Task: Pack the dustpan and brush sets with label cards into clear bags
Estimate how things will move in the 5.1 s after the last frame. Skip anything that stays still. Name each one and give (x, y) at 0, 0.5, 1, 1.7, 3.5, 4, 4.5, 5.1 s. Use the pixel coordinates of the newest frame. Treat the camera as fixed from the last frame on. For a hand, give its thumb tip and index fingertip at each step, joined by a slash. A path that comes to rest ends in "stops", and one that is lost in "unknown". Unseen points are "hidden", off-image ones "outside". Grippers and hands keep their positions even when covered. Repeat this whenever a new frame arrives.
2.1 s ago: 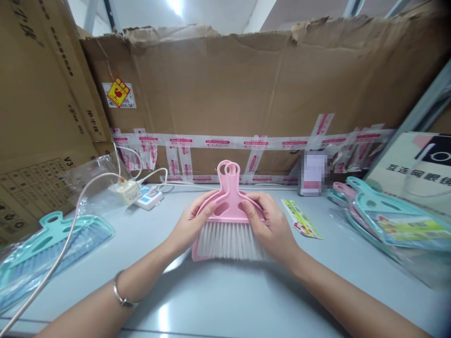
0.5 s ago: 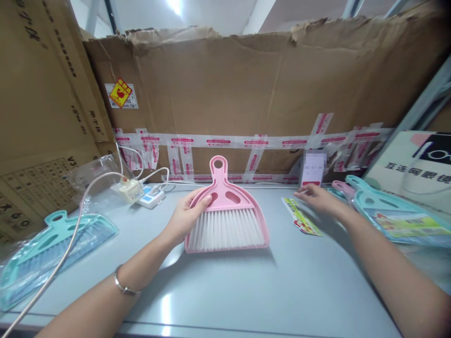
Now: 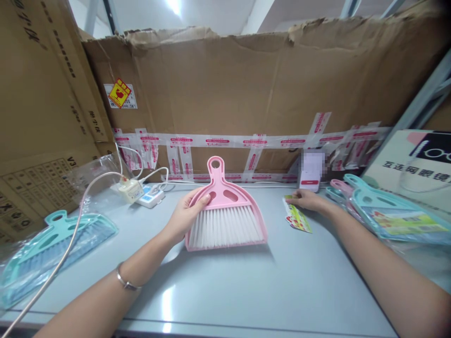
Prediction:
pink dustpan: (225, 215) (221, 208) (218, 203) (213, 187) (244, 194) (238, 210) (231, 216) (233, 210)
pink brush with white bristles: (224, 210) (219, 204) (217, 201) (213, 187) (245, 194) (238, 209) (233, 214) (235, 209)
green and yellow label card: (297, 215) hidden (228, 211) (216, 185) hidden (274, 206) (266, 217) (259, 216)
clear plastic bag: (95, 176) (95, 176) (95, 176) (95, 176) (170, 148) (207, 172) (216, 175) (220, 191)
left hand: (211, 194)/(214, 186) (207, 191)/(208, 185) (208, 192)/(208, 186) (209, 192)/(197, 177) (172, 156)/(165, 155) (186, 185)/(192, 185) (217, 195)/(223, 195) (235, 208)/(242, 202)
right hand: (284, 200)/(294, 200) (323, 186)/(304, 188) (236, 198)/(244, 199) (244, 192)/(251, 197) (260, 195)/(253, 185) (247, 204)/(240, 198) (242, 213)/(237, 204) (240, 214)/(236, 201)

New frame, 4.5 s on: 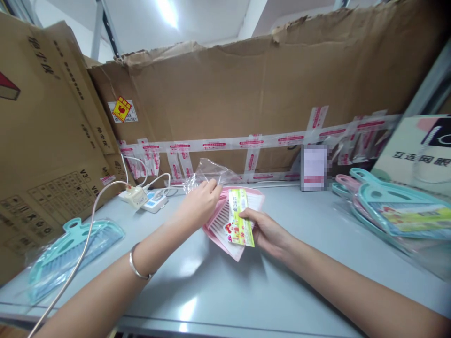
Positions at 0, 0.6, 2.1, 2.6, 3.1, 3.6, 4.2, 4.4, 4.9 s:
pink dustpan: (227, 218) (229, 212) (232, 195) (235, 204) (234, 207) (226, 202) (225, 196) (225, 193) (231, 189)
pink brush with white bristles: (229, 216) (231, 210) (233, 195) (235, 204) (234, 207) (226, 202) (226, 196) (225, 193) (232, 189)
green and yellow label card: (239, 218) (235, 218) (233, 205) (225, 198) (224, 199) (217, 193) (215, 190) (216, 188) (224, 185)
clear plastic bag: (210, 178) (213, 194) (227, 186) (231, 195) (233, 203) (225, 199) (225, 194) (225, 192) (232, 190)
left hand: (212, 198)/(219, 197) (228, 210)/(236, 203) (222, 210)/(221, 208) (214, 201)/(216, 215) (222, 213)/(222, 204) (213, 203)/(215, 197) (212, 208)/(213, 203) (213, 209)/(214, 206) (212, 222)/(204, 184)
right hand: (237, 214)/(233, 206) (236, 215)/(233, 203) (251, 192)/(249, 192) (245, 203)/(244, 196) (244, 203)/(243, 199) (243, 214)/(237, 201) (244, 207)/(242, 199) (245, 204)/(245, 205) (252, 197)/(252, 201)

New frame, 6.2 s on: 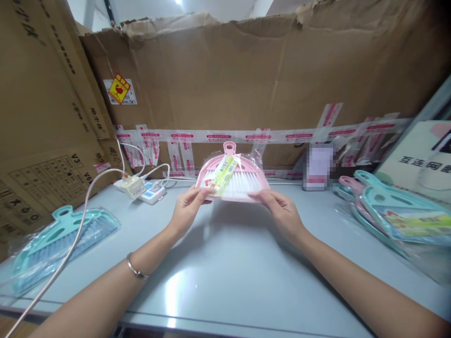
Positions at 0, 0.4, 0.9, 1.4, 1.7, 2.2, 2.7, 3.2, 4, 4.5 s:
pink dustpan: (232, 178) (234, 181) (223, 193) (223, 192) (227, 195) (225, 197) (231, 185) (229, 182) (211, 188) (228, 199)
pink brush with white bristles: (233, 178) (234, 181) (223, 193) (223, 192) (227, 195) (225, 197) (231, 185) (229, 182) (211, 187) (229, 198)
green and yellow label card: (223, 176) (222, 185) (213, 198) (228, 190) (227, 188) (229, 191) (236, 185) (232, 189) (217, 190) (237, 202)
clear plastic bag: (233, 177) (235, 181) (225, 196) (227, 196) (231, 197) (228, 204) (234, 187) (231, 186) (218, 192) (233, 192)
left hand: (207, 190)/(215, 192) (212, 189)/(204, 178) (210, 191)/(213, 192) (213, 192)/(217, 194) (220, 198)/(221, 196) (215, 194)/(217, 192) (225, 214)/(216, 180) (216, 203)/(209, 179) (199, 186)/(194, 181) (200, 181)/(205, 191)
right hand: (260, 192)/(249, 197) (261, 194)/(253, 203) (241, 218)/(232, 216) (230, 227)/(219, 216) (235, 233)/(219, 218) (251, 220)/(241, 197) (255, 196)/(252, 188) (259, 193)/(264, 172) (248, 200)/(245, 196) (245, 202)/(245, 194)

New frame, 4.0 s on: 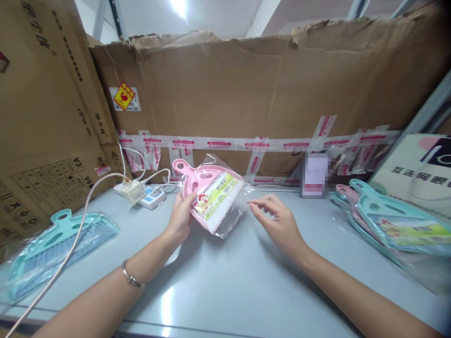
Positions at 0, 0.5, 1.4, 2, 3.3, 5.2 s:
pink dustpan: (211, 193) (229, 205) (228, 209) (232, 211) (182, 208) (185, 226)
pink brush with white bristles: (211, 192) (229, 204) (229, 206) (234, 209) (253, 200) (250, 220)
green and yellow label card: (218, 196) (237, 208) (238, 211) (253, 222) (293, 222) (293, 222)
clear plastic bag: (219, 198) (233, 199) (158, 195) (94, 191) stops
teal dustpan: (400, 221) (400, 221) (400, 221) (400, 221) (400, 221) (395, 205)
teal brush with blue bristles: (399, 218) (399, 218) (399, 218) (399, 218) (399, 218) (393, 202)
green and yellow label card: (417, 234) (417, 234) (417, 234) (417, 234) (417, 234) (403, 210)
clear plastic bag: (414, 238) (414, 238) (414, 238) (414, 238) (414, 238) (401, 219)
left hand: (200, 192)/(195, 187) (202, 187)/(206, 197) unknown
right hand: (248, 207)/(245, 203) (245, 208)/(245, 200) (243, 212)/(243, 208) (249, 202)/(240, 204) (245, 209)/(244, 207) (430, 188)/(446, 202)

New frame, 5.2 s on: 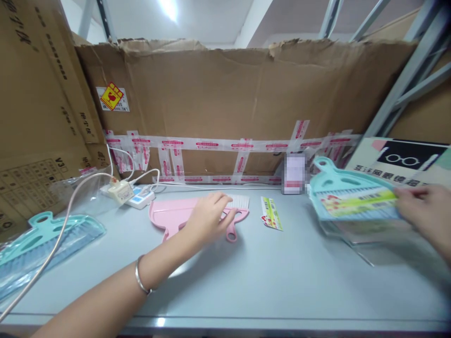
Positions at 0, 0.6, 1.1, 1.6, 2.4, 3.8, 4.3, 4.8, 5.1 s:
teal dustpan: (350, 196) (200, 181) (209, 193) (214, 193) (196, 205) (175, 204) (163, 202) stops
teal brush with blue bristles: (349, 193) (199, 180) (210, 191) (213, 191) (200, 204) hidden (227, 201) stops
green and yellow label card: (358, 201) (205, 188) (221, 211) (228, 207) (260, 187) (265, 211) stops
clear plastic bag: (357, 208) (204, 192) (209, 193) (79, 180) (69, 190) stops
pink dustpan: (349, 215) (349, 215) (349, 215) (349, 215) (349, 215) (349, 215) (340, 200) (335, 192) (218, 192)
pink brush with white bristles: hidden (347, 212) (347, 212) (347, 212) (347, 212) (347, 212) (338, 198) (333, 190) (217, 191)
green and yellow label card: hidden (360, 222) (360, 222) (360, 222) (360, 222) (360, 222) (351, 208) (345, 199) (228, 201)
clear plastic bag: hidden (360, 227) (360, 227) (360, 227) (360, 227) (360, 227) (348, 211) (341, 202) (225, 208)
left hand: (235, 209)/(233, 206) (187, 185)/(184, 195) (171, 176)/(178, 190) (76, 156)/(60, 158) (184, 184)/(183, 171) (169, 207)/(169, 206) (171, 205)/(179, 203) (174, 191)/(178, 189) (208, 187)/(203, 196)
right hand: (376, 181)/(388, 192) (232, 194)/(234, 198) (224, 207)/(226, 203) (230, 202)/(231, 200) (262, 187)/(266, 184) unknown

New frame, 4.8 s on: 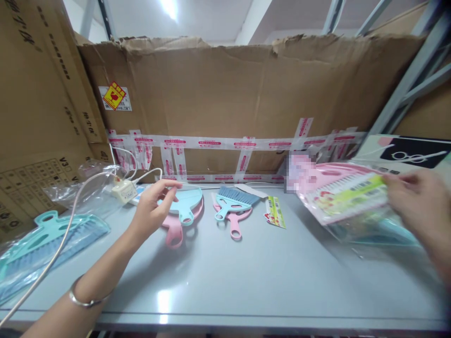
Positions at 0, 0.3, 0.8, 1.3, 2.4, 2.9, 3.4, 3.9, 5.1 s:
pink dustpan: (342, 191) (226, 189) (215, 184) (206, 189) (225, 199) (213, 195) (216, 211) (166, 181) (181, 199)
pink brush with white bristles: (340, 189) (226, 188) (214, 183) (205, 187) (225, 196) (215, 192) (211, 201) (221, 186) (224, 203)
green and yellow label card: (352, 197) (237, 198) (228, 203) (226, 219) (239, 206) (270, 205) stops
clear plastic bag: (349, 201) (233, 205) (219, 190) (209, 178) (95, 176) (82, 182) stops
bagged teal dustpan and brush set: (377, 230) (377, 230) (377, 230) (377, 230) (377, 230) (377, 230) (377, 230) (377, 230) (295, 191)
left hand: (179, 189)/(183, 187) (213, 186)/(208, 194) (198, 183)/(197, 193) (178, 160)/(184, 170) (86, 151)/(59, 151) (197, 186)/(195, 177) (212, 212)/(208, 193) (174, 185)/(162, 180) (187, 184)/(187, 181)
right hand: (380, 175)/(391, 185) (255, 170)/(260, 177) (234, 196)/(234, 196) (227, 205)/(229, 206) (240, 196)/(244, 190) (260, 194)/(263, 187) (214, 209)/(211, 207) (230, 195)/(224, 198) (305, 174)/(310, 184)

